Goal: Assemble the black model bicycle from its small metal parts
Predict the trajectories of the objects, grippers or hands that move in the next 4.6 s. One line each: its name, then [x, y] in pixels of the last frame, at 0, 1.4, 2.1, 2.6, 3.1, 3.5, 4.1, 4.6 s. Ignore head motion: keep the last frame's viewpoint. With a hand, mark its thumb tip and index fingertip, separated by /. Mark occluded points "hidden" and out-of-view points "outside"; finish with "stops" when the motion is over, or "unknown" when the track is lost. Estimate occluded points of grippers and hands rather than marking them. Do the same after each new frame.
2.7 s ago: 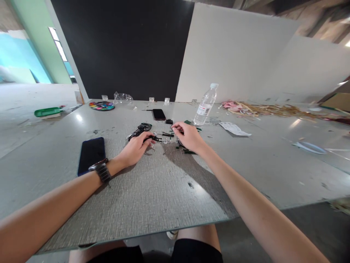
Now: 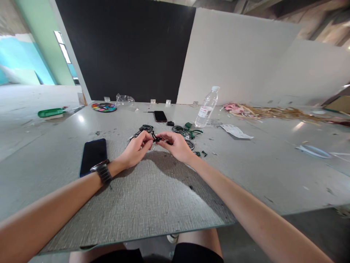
curved black bicycle part: [156, 138] [161, 135] [162, 130] [160, 130] [156, 135] [156, 135] [158, 138] [158, 140]
small black screwdriver: [165, 141] [173, 137] hidden hidden hidden hidden [170, 140] [169, 142]
right hand: [156, 142]/[154, 138] [163, 136]/[160, 132] [165, 132]/[161, 128] [163, 134]/[161, 130] [158, 139]/[155, 131] [156, 142]/[154, 138] [167, 139]/[158, 137] [166, 140]/[159, 139]

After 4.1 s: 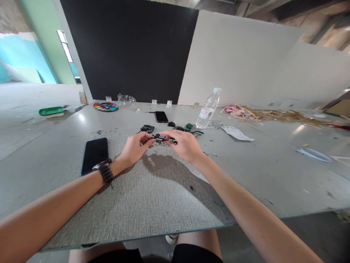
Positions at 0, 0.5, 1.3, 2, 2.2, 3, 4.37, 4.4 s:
small black screwdriver: [172, 141] [171, 142] [167, 148] [170, 148] [168, 148] stops
right hand: [169, 140]/[160, 137] [168, 141]/[160, 139] [158, 147]/[157, 137] [158, 146]/[156, 141] [157, 147]/[156, 142] [155, 148]/[155, 144] [155, 148]/[153, 141] [156, 146]/[155, 140]

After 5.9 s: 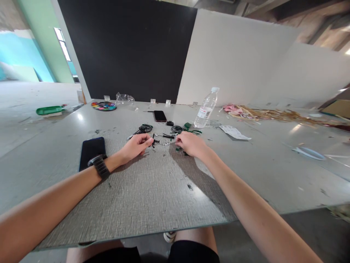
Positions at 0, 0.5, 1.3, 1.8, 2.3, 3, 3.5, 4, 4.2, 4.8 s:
small black screwdriver: [175, 142] [169, 145] [168, 148] hidden hidden hidden [172, 139] [168, 141] [168, 143] [167, 144]
right hand: [177, 143]/[178, 146] [165, 146]/[164, 148] [165, 149]/[161, 152] [167, 149]/[161, 151] [167, 149]/[163, 152] [170, 149]/[164, 151] [166, 137]/[160, 139] [164, 140]/[156, 140] [163, 141]/[156, 142] [161, 142]/[155, 143]

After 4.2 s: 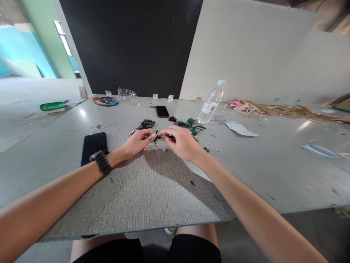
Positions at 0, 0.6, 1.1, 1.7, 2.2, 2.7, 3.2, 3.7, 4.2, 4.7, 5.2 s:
black model bicycle frame: [156, 137] [156, 140] [157, 139] [156, 137] [156, 138] [155, 137] [155, 137] [157, 138] [157, 139] [156, 142] [156, 145]
left hand: [157, 135]/[151, 142] [160, 139]/[152, 146] [159, 138]/[152, 145] [158, 136]/[152, 143] [158, 136]/[152, 143] [157, 134]/[151, 142] [156, 134]/[151, 141] [159, 137]/[151, 144] [159, 139]/[153, 145] [160, 142]/[155, 148] [161, 145]/[154, 150]
right hand: [166, 136]/[158, 137] [163, 138]/[158, 138] [164, 138]/[159, 140] [165, 137]/[158, 138] [165, 137]/[159, 139] [166, 136]/[159, 138] [167, 136]/[160, 137] [165, 138]/[160, 140] [163, 140]/[161, 144] [164, 143]/[160, 147] [164, 145]/[161, 149]

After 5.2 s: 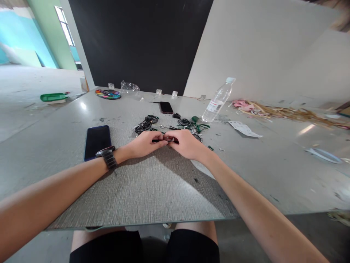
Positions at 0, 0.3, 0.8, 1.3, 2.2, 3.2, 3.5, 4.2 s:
black model bicycle frame: [161, 141] [162, 141] [162, 141] [162, 147] stops
small black screwdriver: [174, 141] [174, 141] [174, 141] [170, 152] stops
left hand: [166, 142]/[159, 146] [166, 142]/[160, 146] [167, 142]/[160, 146] [168, 152]/[165, 149] stops

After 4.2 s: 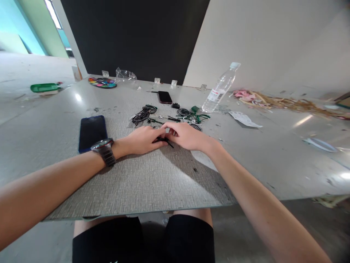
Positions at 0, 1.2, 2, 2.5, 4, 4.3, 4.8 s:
black model bicycle frame: [161, 139] [163, 137] [161, 125] [158, 121] [161, 123] stops
small black screwdriver: [170, 143] [167, 146] [167, 146] [167, 136] [175, 121] stops
left hand: [166, 143]/[163, 139] [167, 140]/[164, 139] [160, 121]/[155, 131] [158, 116]/[156, 128] [163, 122]/[161, 128] stops
right hand: [166, 136]/[162, 136] [168, 132]/[162, 133] [170, 145]/[171, 141] [169, 136]/[168, 138] [166, 125]/[167, 124] [169, 121]/[165, 122] [171, 121]/[165, 123]

